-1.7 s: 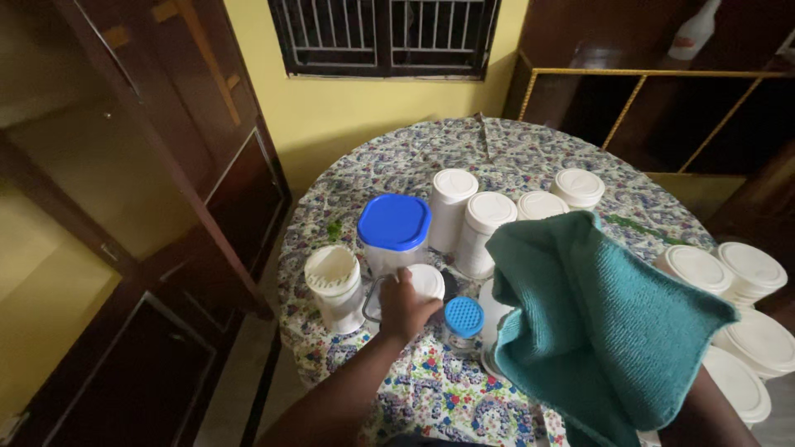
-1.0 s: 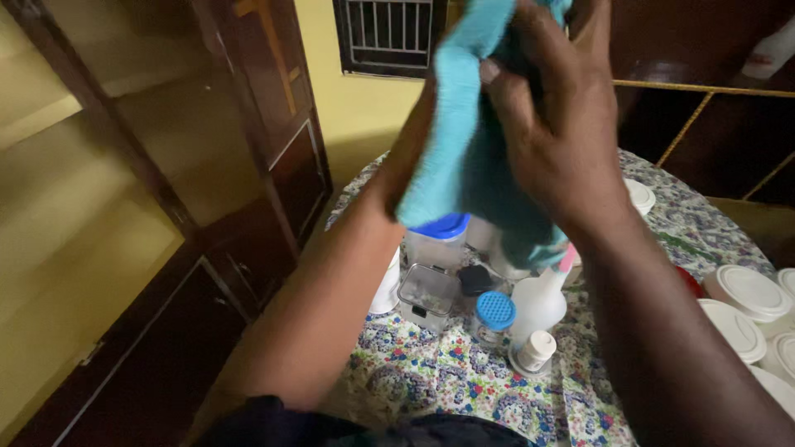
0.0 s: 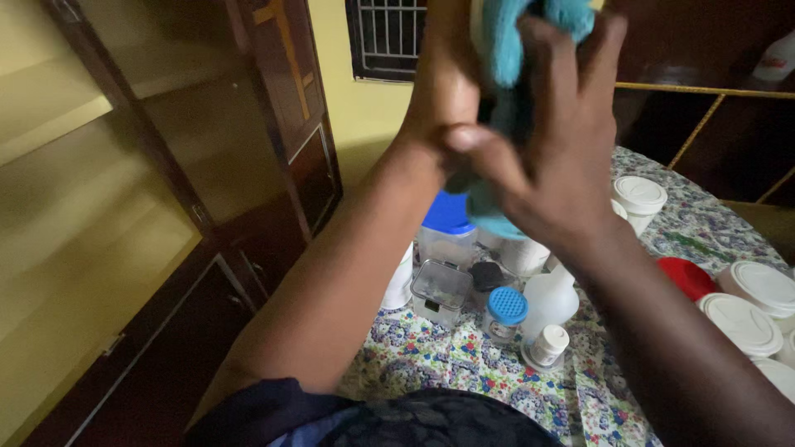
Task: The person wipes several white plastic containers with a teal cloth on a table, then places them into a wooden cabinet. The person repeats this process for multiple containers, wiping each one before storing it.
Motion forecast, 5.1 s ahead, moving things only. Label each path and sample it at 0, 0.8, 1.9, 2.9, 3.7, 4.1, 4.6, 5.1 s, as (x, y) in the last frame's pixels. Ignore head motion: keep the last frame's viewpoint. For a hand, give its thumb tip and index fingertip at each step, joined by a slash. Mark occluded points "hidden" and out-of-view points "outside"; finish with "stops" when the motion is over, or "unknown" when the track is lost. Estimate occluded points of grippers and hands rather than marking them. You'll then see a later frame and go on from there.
teal cloth: (509, 99) (544, 114) (542, 118) (440, 342) stops
white container with green stripe: (399, 281) (399, 281) (399, 281) (399, 281) (369, 279) (371, 204) (429, 171) (434, 150)
white round lid: (478, 25) hidden (515, 80) (387, 208) (364, 238) (397, 175) (483, 151) (493, 110)
left hand: (476, 10)/(528, 4) outside (480, 72)/(498, 86) (366, 192)/(374, 190) (353, 272)/(338, 259) (410, 243)/(361, 170) (478, 226)/(424, 109) (482, 197)/(422, 86)
right hand: (481, 128)/(539, 38) (557, 10)/outside (562, 80)/(563, 55) (387, 255)/(402, 183) (361, 271)/(360, 214) (391, 223)/(392, 135) (465, 202)/(460, 88) (497, 148)/(503, 58)

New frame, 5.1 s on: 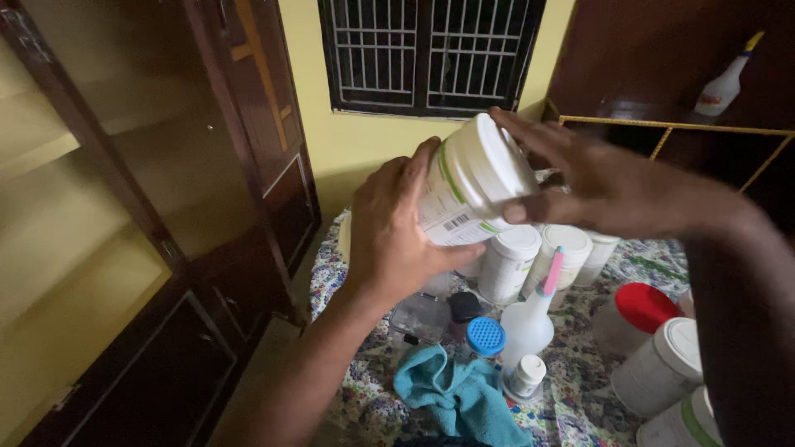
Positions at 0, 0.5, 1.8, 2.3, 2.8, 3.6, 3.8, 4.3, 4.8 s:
white container with green stripe: (447, 202) (468, 189) (483, 179) (504, 207) (481, 213) (195, 220) (30, 271) outside outside
white round lid: (499, 161) (519, 149) (511, 77) (546, 74) (533, 89) (207, 53) (2, 90) outside outside
left hand: (487, 241)/(432, 137) (499, 239)/(447, 119) (524, 201)/(459, 95) (502, 218)/(497, 94) (460, 246)/(432, 113) (225, 254)/(115, 113) (67, 287)/outside outside outside
right hand: (507, 201)/(505, 111) (545, 116)/(537, 103) (530, 84)/(512, 39) (541, 174)/(640, 49) (539, 199)/(615, 71) (258, 157)/(296, 33) (90, 204)/(129, 42) outside outside

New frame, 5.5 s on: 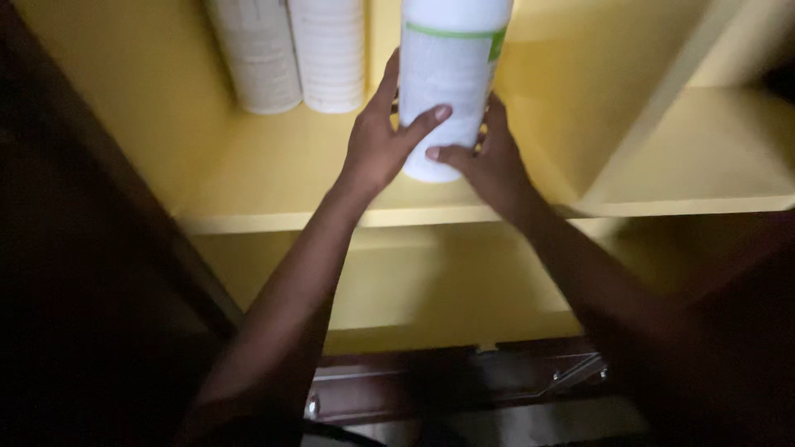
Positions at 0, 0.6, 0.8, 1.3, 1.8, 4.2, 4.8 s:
white container with green stripe: (445, 93) (405, 89) (382, 85) (408, 63) (401, 64) hidden hidden
left hand: (448, 111)/(397, 52) (424, 118)/(407, 87) (424, 117)/(405, 83) (422, 126)/(399, 98) (420, 134)/(391, 85) unknown
right hand: (435, 153)/(479, 87) (411, 86)/(420, 74) (403, 88)/(418, 85) (399, 81)/(451, 45) (435, 67)/(465, 68) unknown

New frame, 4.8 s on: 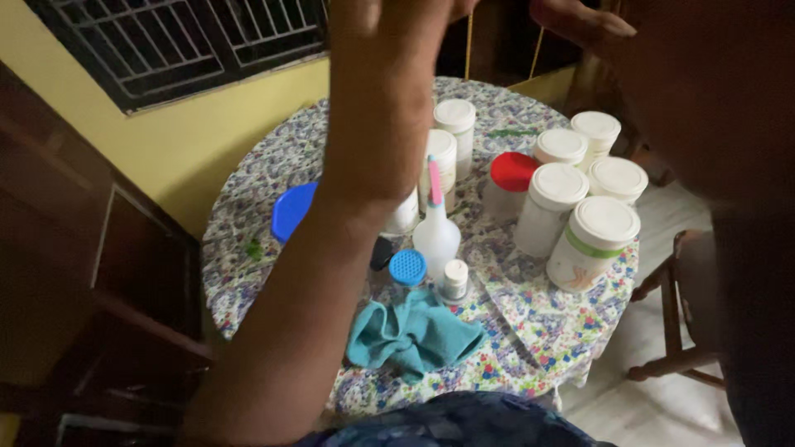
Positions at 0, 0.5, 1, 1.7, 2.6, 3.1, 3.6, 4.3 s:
white container with green band and orange pattern: (583, 257) (583, 257) (583, 257) (583, 257) (583, 257) (579, 267) (525, 30) outside
white round lid: (605, 221) (605, 221) (605, 221) (605, 221) (605, 221) (594, 216) outside outside

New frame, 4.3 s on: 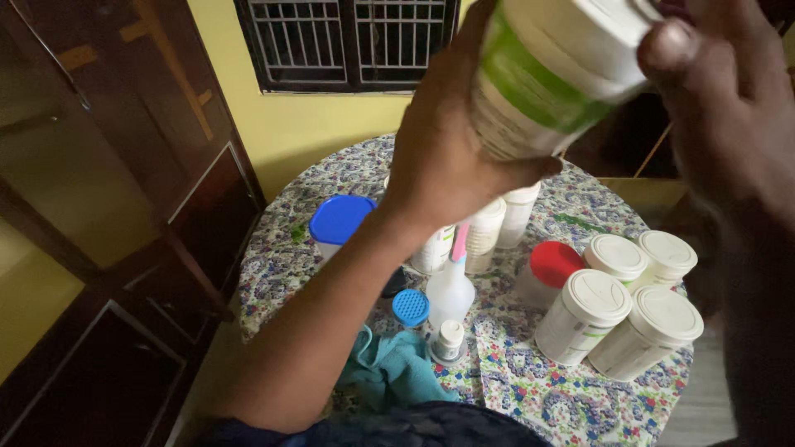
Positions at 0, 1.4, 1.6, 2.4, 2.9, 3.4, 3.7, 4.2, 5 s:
teal cloth: (391, 370) (391, 370) (391, 370) (391, 370) (359, 356) (476, 248) (551, 59) (688, 120) (624, 187)
white container with green band and orange pattern: (540, 93) (488, 146) (437, 198) (428, 191) (375, 161) (375, 95) (497, 104) (477, 88) (524, 99)
white round lid: (602, 27) (558, 87) (624, 71) (479, 346) (476, 358) stops
left hand: (550, 165)/(484, 4) (488, 212)/(469, 61) (427, 223)/(442, 127) (436, 234)/(409, 133) (391, 200)/(347, 110) (387, 104)/(350, 35) (518, 6)/outside (500, 79)/(476, 31) (528, 108)/(499, 36)
right hand: (658, 33)/outside (566, 171)/(538, 59) (590, 176)/(569, 47) (488, 388)/(483, 324) (396, 367)/(387, 334) (528, 264)/(513, 253) (659, 120)/(669, 94) (745, 125)/(771, 87) (619, 122)/(652, 80)

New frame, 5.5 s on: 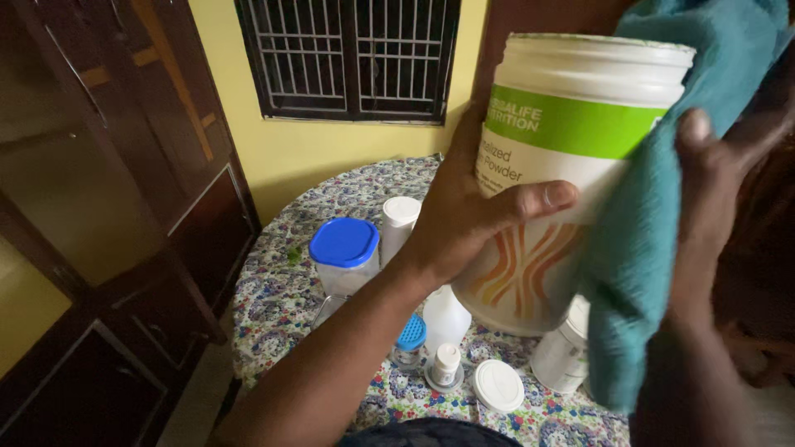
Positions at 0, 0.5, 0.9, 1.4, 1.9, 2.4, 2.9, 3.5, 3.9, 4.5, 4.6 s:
teal cloth: (652, 211) (641, 202) (582, 272) (622, 204) (624, 199) (598, 211) (598, 216) (600, 191) (614, 195) (648, 199) (619, 259)
white container with green band and orange pattern: (565, 186) (550, 202) (556, 142) (540, 207) (539, 176) (522, 191) (524, 192) (509, 126) (538, 189) (554, 209) (542, 184)
left hand: (568, 189)/(524, 97) (553, 183)/(520, 106) (543, 134)/(497, 57) (554, 155)/(530, 105) (557, 278)/(499, 186) (550, 311)/(497, 222) (551, 292)/(490, 197) (526, 146)/(500, 100) (520, 151)/(512, 106) (542, 171)/(521, 112) (515, 153)/(506, 96)
right hand: (650, 155)/(783, 86) (656, 110)/(686, 38) (605, 184)/(630, 110) (596, 170)/(656, 76) (580, 159)/(631, 96) (562, 177)/(615, 114) (558, 180)/(616, 107) (499, 206)/(595, 121) (631, 111)/(642, 33) (688, 108)/(669, 65) (655, 141)/(619, 105)

